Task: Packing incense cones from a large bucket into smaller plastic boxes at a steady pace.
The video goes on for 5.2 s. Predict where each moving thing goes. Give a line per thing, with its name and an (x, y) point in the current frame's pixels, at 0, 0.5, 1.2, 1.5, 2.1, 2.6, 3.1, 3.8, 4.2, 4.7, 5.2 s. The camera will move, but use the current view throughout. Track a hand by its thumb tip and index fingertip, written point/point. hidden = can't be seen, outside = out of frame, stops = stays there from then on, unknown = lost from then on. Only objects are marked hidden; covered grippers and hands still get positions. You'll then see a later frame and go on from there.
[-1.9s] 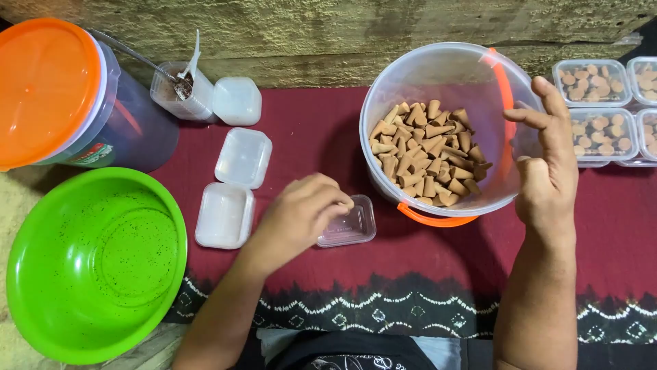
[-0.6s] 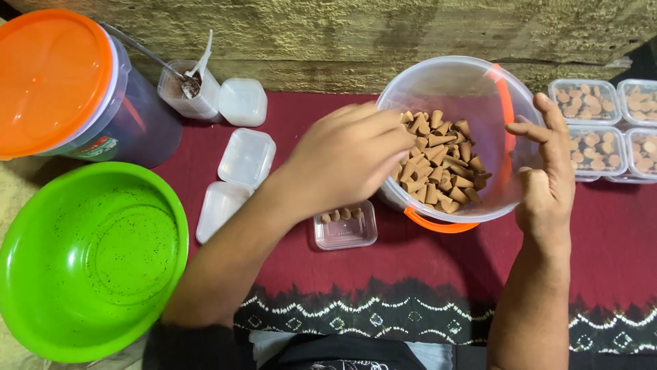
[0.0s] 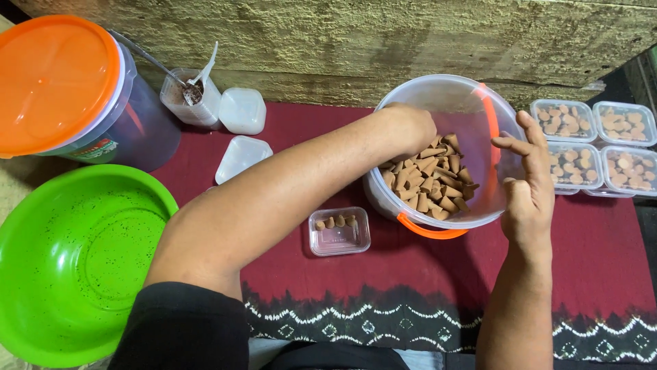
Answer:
brown incense cone: hidden (367, 93) hidden hidden hidden (321, 237) stops
brown incense cone: hidden hidden hidden hidden hidden hidden (358, 144) hidden hidden (332, 236) (332, 236)
left hand: (420, 133)/(424, 144) (363, 96)/(388, 83) (321, 234)/(317, 238) (317, 228)/(316, 228) (330, 208)/(321, 207) (414, 139)/(413, 150) (352, 145)/(343, 142) (313, 236)/(328, 233) (342, 220)/(335, 216) (433, 160)/(428, 166) (386, 158)/(371, 157)

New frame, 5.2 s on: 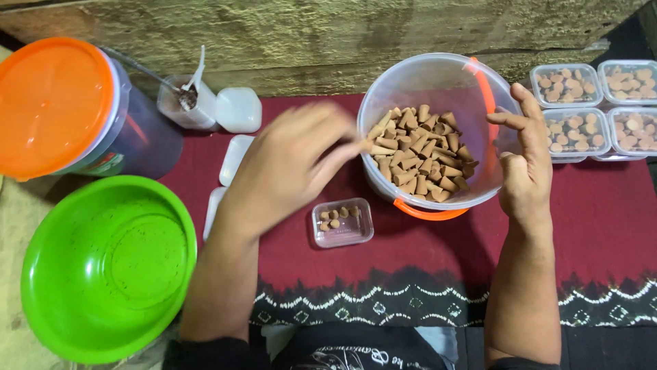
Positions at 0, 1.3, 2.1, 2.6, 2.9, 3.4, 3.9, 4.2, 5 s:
brown incense cone: (364, 145) hidden (342, 224) stops
brown incense cone: hidden hidden hidden (336, 215) (340, 217) (346, 221) (351, 224) stops
left hand: (366, 148)/(352, 148) (343, 212)/(342, 205) (439, 135)/(437, 145) (339, 209)/(337, 214) (354, 222)/(354, 218) (353, 222)/(356, 214) (382, 104)/(383, 66) (375, 111)/(384, 75) (380, 114)/(387, 77)
right hand: (505, 158)/(490, 121) (504, 156)/(486, 118) (506, 158)/(490, 117) (502, 156)/(487, 119) (504, 157)/(489, 118) (502, 155)/(489, 117) (399, 158)/(389, 122) (408, 193)/(386, 177) (419, 141)/(417, 105)

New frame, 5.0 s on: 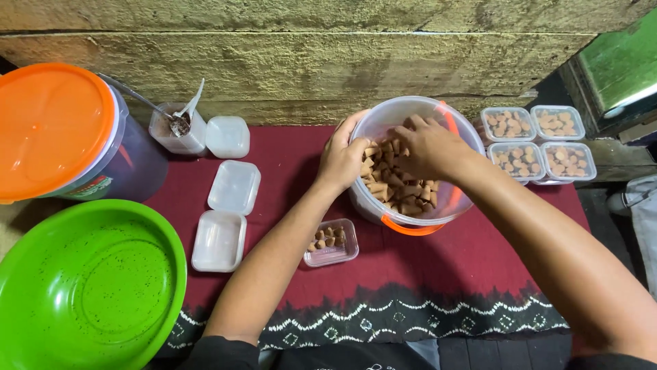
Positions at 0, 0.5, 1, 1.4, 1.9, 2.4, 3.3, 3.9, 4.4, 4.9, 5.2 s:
brown incense cone: hidden hidden hidden hidden hidden hidden (431, 152) (381, 152) (321, 245) hidden hidden
left hand: (366, 141)/(371, 110) (365, 143)/(370, 112) (366, 140)/(368, 110) (367, 141)/(370, 109) (365, 144)/(369, 112) (363, 144)/(371, 112) (366, 129)/(365, 100) (374, 155)/(378, 148) (317, 249)/(321, 253) (312, 251)/(313, 257) (307, 251)/(313, 259)
right hand: (397, 165)/(394, 134) (412, 216)/(389, 204) (398, 207)/(392, 197) (389, 214)/(368, 190) (420, 146)/(404, 132) (432, 157)/(418, 144) (422, 160)/(421, 150) (413, 147)/(403, 129) (446, 127)/(454, 104) stops

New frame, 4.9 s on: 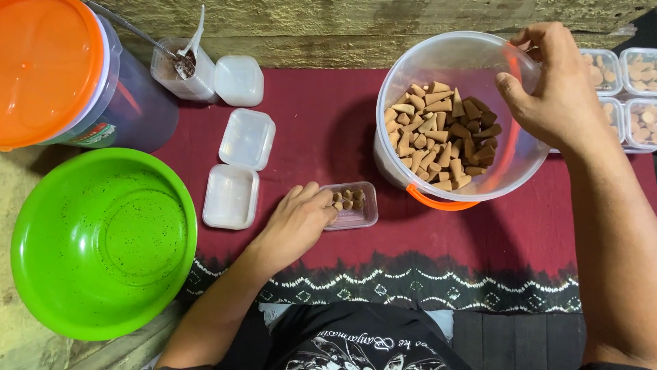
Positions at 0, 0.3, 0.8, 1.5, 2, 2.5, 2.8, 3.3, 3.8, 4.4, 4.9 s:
brown incense cone: hidden hidden hidden hidden hidden (448, 99) (406, 125) (340, 216) stops
left hand: (326, 215)/(327, 220) (321, 215)/(327, 223) (328, 216)/(332, 221) (447, 103)/(458, 104) (440, 107)/(437, 110) (453, 104)/(473, 83) (400, 123)/(407, 119) (338, 217)/(334, 216) (328, 217)/(344, 208) (340, 165)/(334, 175) (448, 118)/(441, 120)
right hand: (506, 76)/(521, 42) (505, 77)/(521, 41) (506, 77)/(520, 43) (540, 59)/(521, 43) (528, 61)/(516, 38) (519, 59)/(520, 44) (514, 61)/(518, 45) (506, 72)/(520, 43) (505, 74)/(517, 43) (523, 56)/(518, 47) (529, 55)/(518, 52)

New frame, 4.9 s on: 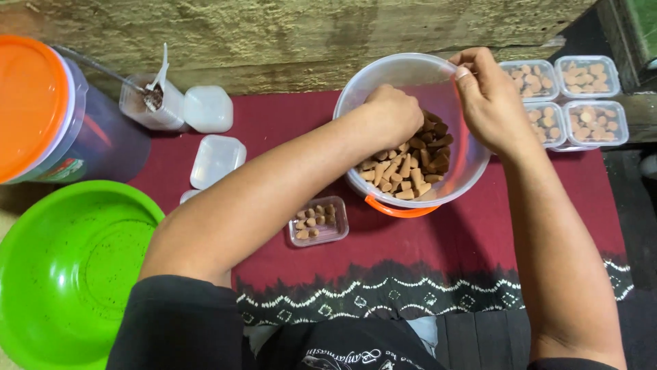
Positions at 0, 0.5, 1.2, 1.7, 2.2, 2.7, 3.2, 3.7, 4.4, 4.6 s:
brown incense cone: hidden hidden (352, 85) (312, 216) (316, 222) (320, 227) (323, 231) stops
left hand: (405, 129)/(400, 131) (411, 135)/(408, 136) (358, 92)/(358, 86) (313, 224)/(320, 210) (323, 227)/(323, 229) (323, 227)/(318, 228) (391, 157)/(387, 152) (434, 139)/(429, 144) (326, 228)/(334, 225) (327, 227)/(329, 232)
right hand: (460, 70)/(453, 68) (447, 70)/(449, 66) (450, 72)/(452, 69) (446, 73)/(449, 63) (447, 81)/(451, 62) (447, 84)/(451, 63) (462, 66)/(453, 64) (463, 70)/(455, 66) (452, 70)/(451, 63) (448, 68)/(453, 63)

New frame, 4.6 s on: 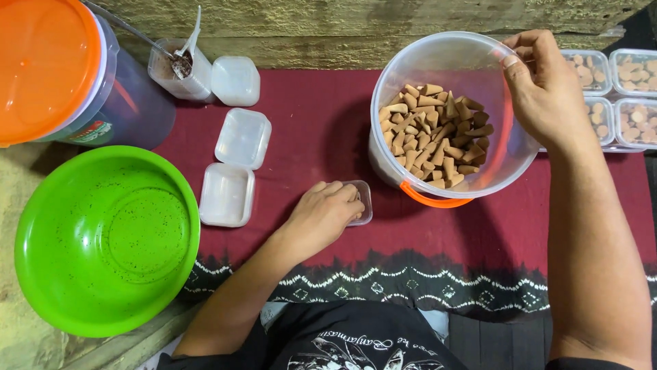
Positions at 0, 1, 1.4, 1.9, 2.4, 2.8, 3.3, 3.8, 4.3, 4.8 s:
brown incense cone: hidden hidden hidden hidden (452, 94) (434, 82) (432, 84) (389, 80) (308, 184) (320, 195)
left hand: (350, 213)/(351, 218) (365, 135)/(389, 128) (386, 72)/(397, 46) (384, 78)/(399, 44) (411, 90)/(429, 56) (433, 93)/(433, 77) (432, 93)/(431, 80) (385, 86)/(386, 80) (303, 190)/(307, 179) (318, 202)/(319, 196)
right hand: (502, 53)/(506, 48) (501, 55)/(506, 51) (472, 74)/(470, 63) (455, 93)/(451, 101) (453, 100)/(448, 94) (466, 99)/(458, 86) (454, 105)/(454, 105) (478, 114)/(441, 82) (364, 227)/(350, 215) (359, 197)/(360, 197)

